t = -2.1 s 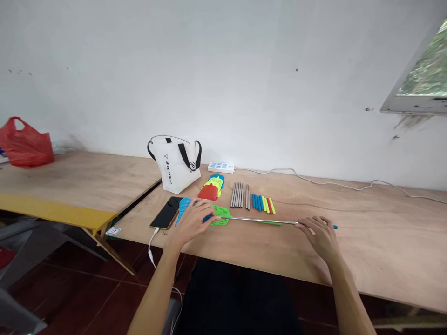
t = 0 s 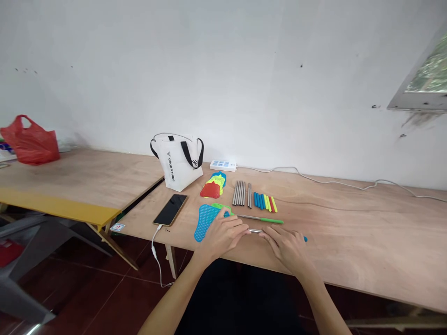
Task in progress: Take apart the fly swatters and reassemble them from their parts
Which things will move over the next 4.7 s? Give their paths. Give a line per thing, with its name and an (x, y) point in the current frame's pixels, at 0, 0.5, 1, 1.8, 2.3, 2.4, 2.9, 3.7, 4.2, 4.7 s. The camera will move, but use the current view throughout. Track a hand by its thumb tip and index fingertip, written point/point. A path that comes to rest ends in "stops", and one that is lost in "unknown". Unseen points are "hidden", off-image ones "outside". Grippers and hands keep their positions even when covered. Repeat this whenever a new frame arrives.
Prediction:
blue telescopic fly swatter: (252, 231) (252, 233) (250, 225) (254, 221) (252, 220) (251, 220) (251, 220) (251, 221) (252, 229) (249, 230)
left hand: (250, 230)/(246, 232) (248, 233)/(245, 233) (236, 224)/(230, 226) (230, 219)/(223, 222) (227, 218)/(218, 221) (227, 218)/(219, 220) (228, 218)/(221, 220) (233, 220)/(227, 222) (250, 229)/(242, 230) (247, 229)/(240, 230)
right hand: (262, 234)/(264, 236) (261, 237)/(270, 243) (282, 226)/(285, 232) (309, 228)/(315, 229) (306, 225)/(311, 230) (306, 224)/(311, 230) (307, 227)/(314, 229) (296, 225)/(301, 230) (265, 228)/(271, 236) (261, 230)/(270, 241)

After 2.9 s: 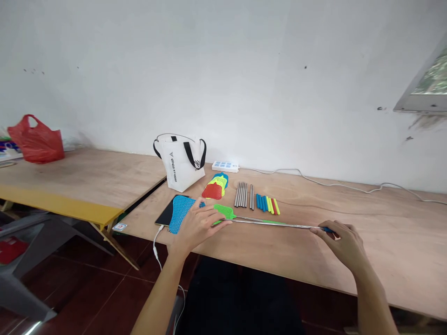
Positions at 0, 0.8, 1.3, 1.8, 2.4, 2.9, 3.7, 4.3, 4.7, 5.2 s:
blue telescopic fly swatter: (254, 222) (255, 223) (255, 231) (252, 232) (252, 233) (253, 232) (252, 233) (259, 222) (259, 228) (256, 236)
left hand: (231, 220)/(224, 222) (236, 221)/(230, 223) (253, 231)/(245, 232) (250, 232)/(242, 232) (252, 234)/(243, 234) (252, 234)/(242, 233) (250, 233)/(241, 233) (230, 219)/(223, 222) (236, 223)/(232, 226) (254, 235)/(247, 237)
right hand: (311, 230)/(318, 233) (301, 228)/(305, 233) (268, 230)/(274, 238) (265, 232)/(273, 243) (264, 237)/(273, 244) (267, 233)/(273, 242) (271, 236)/(277, 243) (321, 229)/(321, 231) (311, 235)/(312, 243) (269, 236)/(272, 247)

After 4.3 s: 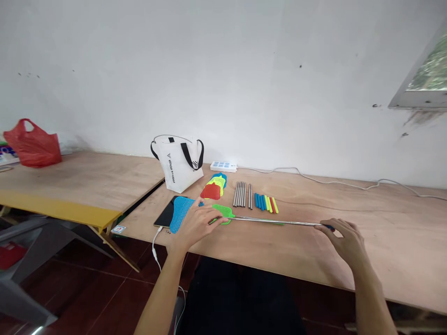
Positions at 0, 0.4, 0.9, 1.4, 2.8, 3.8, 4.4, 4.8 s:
blue telescopic fly swatter: (257, 221) (257, 227) (254, 235) (253, 234) (247, 233) stops
green telescopic fly swatter: (247, 219) (247, 219) (247, 219) (247, 219) (250, 214) (251, 219) (254, 225) (261, 220)
left hand: (228, 218)/(222, 222) (234, 222)/(230, 226) (252, 234)/(246, 236) (252, 234)/(246, 235) (240, 230)/(238, 233) (246, 219)/(245, 222) (249, 226)/(247, 227) (229, 216)/(227, 219)
right hand: (319, 226)/(319, 228) (309, 232)/(310, 241) (267, 234)/(271, 245) (262, 237)/(265, 242) (277, 220)/(273, 220) (282, 225)/(276, 221) (261, 228)/(263, 235) (307, 223)/(303, 225)

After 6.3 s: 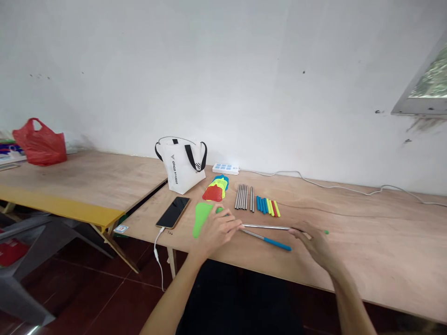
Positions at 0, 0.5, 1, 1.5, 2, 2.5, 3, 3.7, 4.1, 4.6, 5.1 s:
left hand: (241, 224)/(239, 227) (251, 231)/(246, 234) (250, 230)/(245, 233) (250, 231)/(245, 232) (244, 227)/(238, 230) (229, 222)/(223, 227) (226, 221)/(220, 225) (227, 224)/(218, 227) (235, 229)/(226, 230) (238, 226)/(230, 227) (239, 225)/(231, 227)
right hand: (293, 229)/(291, 233) (264, 233)/(262, 237) (264, 233)/(268, 240) (265, 232)/(269, 239) (284, 229)/(287, 237) (314, 235)/(313, 238) (315, 233)/(316, 237) (310, 242)/(318, 255) (290, 236)/(302, 253) (291, 231)/(298, 242) (290, 229)/(295, 237)

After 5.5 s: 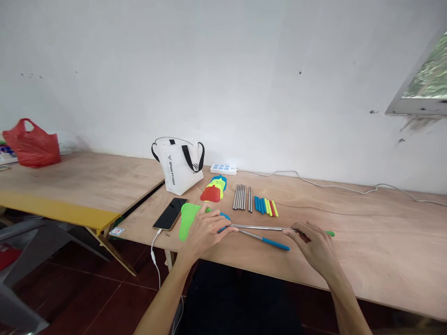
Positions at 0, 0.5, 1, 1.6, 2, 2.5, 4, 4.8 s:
green telescopic fly swatter: (255, 227) (250, 237) (248, 237) (248, 237) (250, 236) (254, 230) (258, 227) (253, 229)
left hand: (236, 225)/(228, 229) (254, 238)/(243, 242) (252, 239)/(239, 241) (252, 239)/(239, 241) (253, 238)/(242, 236) (241, 230)/(235, 231) (242, 226)/(238, 231) (248, 230)/(245, 229)
right hand: (287, 229)/(294, 238) (261, 237)/(262, 244) (260, 238)/(262, 246) (258, 238)/(264, 246) (262, 235)/(268, 245) (274, 230)/(278, 239) (290, 228)/(290, 233) (265, 230)/(266, 236)

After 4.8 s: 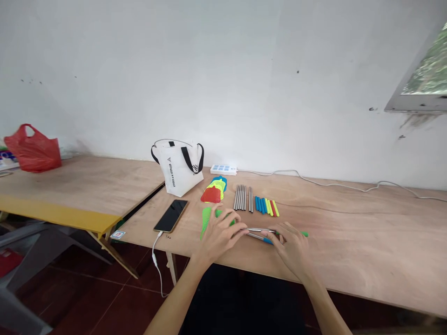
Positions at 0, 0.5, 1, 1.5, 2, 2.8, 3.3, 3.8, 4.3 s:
blue telescopic fly swatter: (252, 235) (252, 235) (252, 235) (252, 235) (249, 227) (248, 222) stops
green telescopic fly swatter: (254, 230) (253, 230) (253, 230) (247, 237) (248, 231) (247, 227) stops
left hand: (249, 231)/(246, 229) (244, 229)/(245, 231) (244, 229)/(246, 230) (235, 231)/(234, 236) (236, 227)/(239, 229) (236, 227)/(236, 227) (236, 226)/(235, 223) (236, 226)/(236, 223) (235, 225)/(233, 216)
right hand: (266, 230)/(267, 236) (265, 232)/(267, 236) (265, 232)/(264, 232) (271, 245)/(270, 247) (270, 235)/(270, 238) (273, 231)/(271, 229) stops

